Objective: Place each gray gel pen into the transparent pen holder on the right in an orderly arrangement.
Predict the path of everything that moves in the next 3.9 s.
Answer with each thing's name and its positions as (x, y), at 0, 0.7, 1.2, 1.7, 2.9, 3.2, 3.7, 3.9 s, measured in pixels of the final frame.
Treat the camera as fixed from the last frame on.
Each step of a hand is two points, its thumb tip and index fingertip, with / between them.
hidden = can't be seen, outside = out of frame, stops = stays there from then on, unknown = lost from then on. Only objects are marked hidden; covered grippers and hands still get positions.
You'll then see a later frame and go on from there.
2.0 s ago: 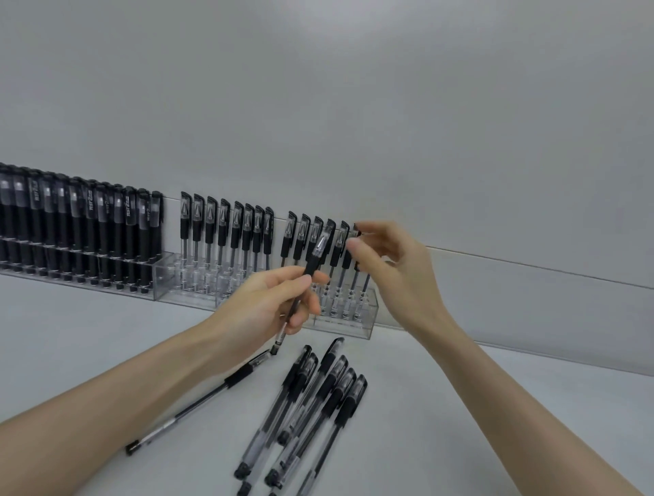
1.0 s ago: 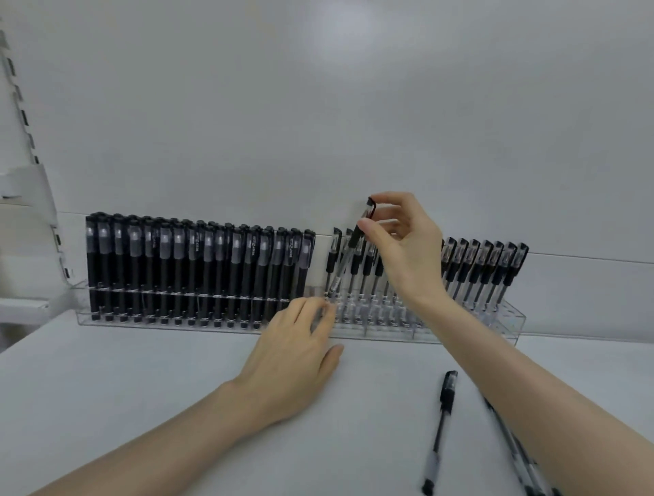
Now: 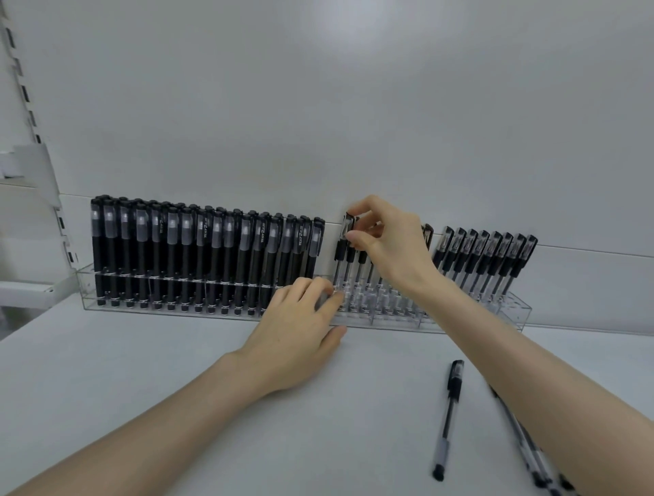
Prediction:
gel pen with black cap: (512, 417) (512, 417) (512, 417) (493, 407) (372, 234) (358, 252) (351, 265) (351, 265)
gel pen with black cap: (448, 419) (448, 419) (489, 394) (468, 407) (323, 256) (321, 259) (330, 269) (351, 275)
left hand: (342, 323)/(333, 302) (418, 354)/(404, 338) (553, 412)/(484, 376) (524, 404)/(495, 407) (330, 254)/(340, 271) (317, 261)/(330, 283) (328, 275)/(338, 285) (346, 293)/(363, 286)
right hand: (349, 231)/(346, 214) (428, 281)/(422, 287) (527, 375)/(501, 357) (520, 375)/(490, 357) (375, 210)/(394, 183) (361, 231)/(366, 202) (360, 239)/(361, 218) (361, 248)/(364, 225)

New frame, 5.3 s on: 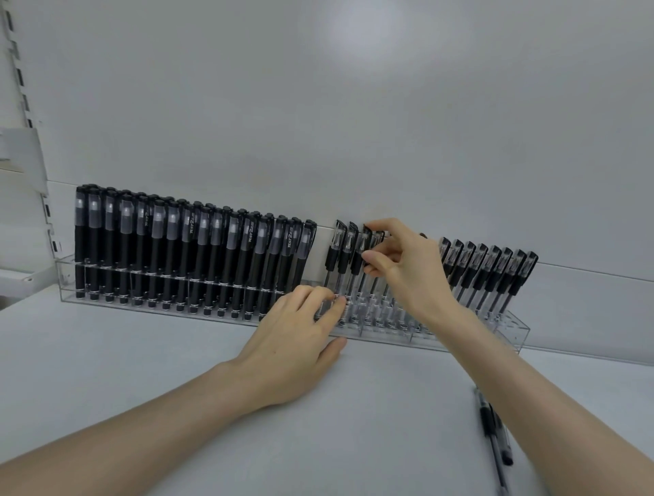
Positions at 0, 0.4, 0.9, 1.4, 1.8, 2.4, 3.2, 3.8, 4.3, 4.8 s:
gel pen with black cap: hidden hidden (513, 421) (501, 408) (515, 396) (411, 269) (371, 271) (368, 276) stops
gel pen with black cap: (493, 442) (493, 442) (493, 442) (472, 426) (482, 426) (352, 293) (332, 282) (339, 291) (359, 289) (409, 246)
left hand: (342, 335)/(334, 304) (341, 327)/(329, 326) (491, 400)/(458, 378) (494, 421)/(477, 416) (522, 415)/(512, 428) (366, 274)/(371, 283) (330, 276)/(346, 281) (335, 290)/(348, 302) (359, 301)/(375, 296) (365, 331)/(357, 297)
right hand: (366, 251)/(363, 225) (371, 244)/(371, 222) (488, 356)/(484, 361) (516, 396)/(492, 372) (536, 364)/(522, 324) (416, 241)/(435, 212) (379, 245)/(378, 213) (384, 243)/(387, 208) (372, 254)/(372, 239) (424, 220)/(438, 186)

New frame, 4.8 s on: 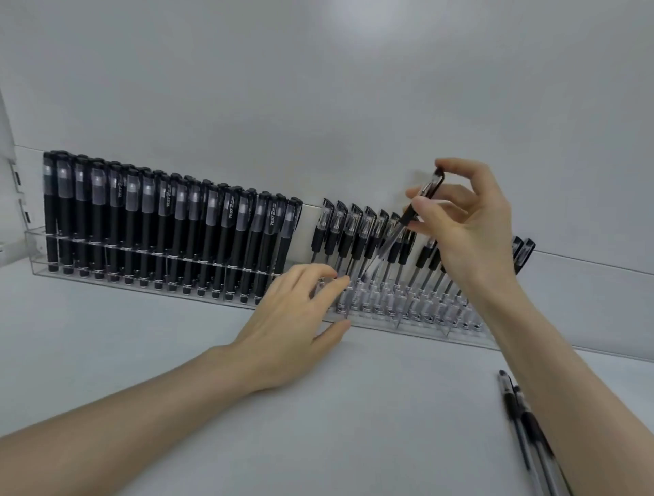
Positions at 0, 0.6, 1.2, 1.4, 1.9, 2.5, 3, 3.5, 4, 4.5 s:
gel pen with black cap: (399, 228) (372, 255) (369, 263) stops
gel pen with black cap: (517, 446) (517, 446) (517, 446) (517, 446) (517, 446) (516, 443) (447, 289) (409, 233) (393, 258) hidden
gel pen with black cap: (541, 477) (541, 477) (541, 477) (541, 477) (541, 477) (533, 460) (420, 281) (353, 261) (344, 256) (375, 274)
gel pen with black cap: outside outside outside outside outside (550, 460) (421, 285) (349, 261) (339, 256) (363, 272)
left hand: (348, 315)/(343, 281) (347, 322)/(341, 286) (348, 316)/(343, 303) (377, 326)/(364, 333) (604, 461)/(523, 404) (529, 443)/(527, 451) (426, 281)/(424, 307) (360, 262)/(355, 285) (349, 258)/(350, 276) (370, 276)/(375, 294)
right hand: (415, 200)/(432, 163) (384, 226)/(383, 196) (388, 232)/(387, 209) (419, 260)/(414, 261) (518, 387)/(508, 382) (527, 400)/(529, 365) (469, 245)/(460, 214) (426, 203)/(432, 172) (404, 227)/(406, 206) (395, 238)/(396, 223)

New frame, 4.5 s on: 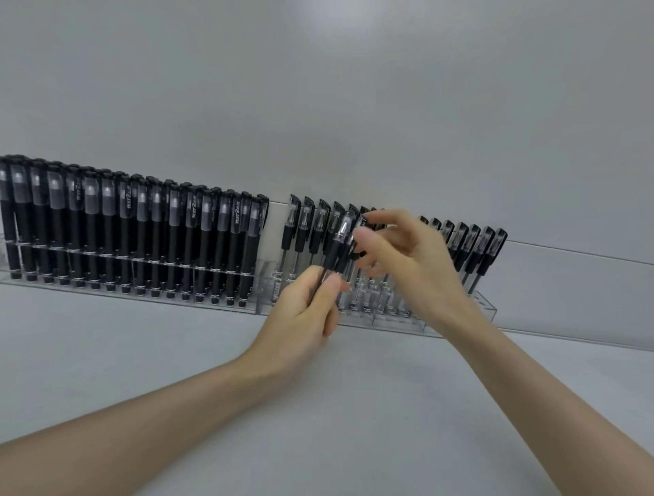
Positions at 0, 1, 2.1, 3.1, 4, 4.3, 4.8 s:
gel pen with black cap: (340, 269) (369, 257) (366, 263) stops
gel pen with black cap: (328, 268) (326, 268) (336, 272) (354, 282) (385, 258) (381, 263) (381, 266)
left hand: (336, 272)/(344, 290) (332, 271)/(330, 295) (337, 279)/(347, 299) (358, 299)/(360, 309) (352, 323)/(346, 293) stops
right hand: (358, 232)/(362, 217) (379, 226)/(381, 197) (376, 236)/(381, 200) (368, 247)/(372, 207) (395, 231)/(394, 199) (390, 240)/(384, 210) (377, 240)/(380, 209)

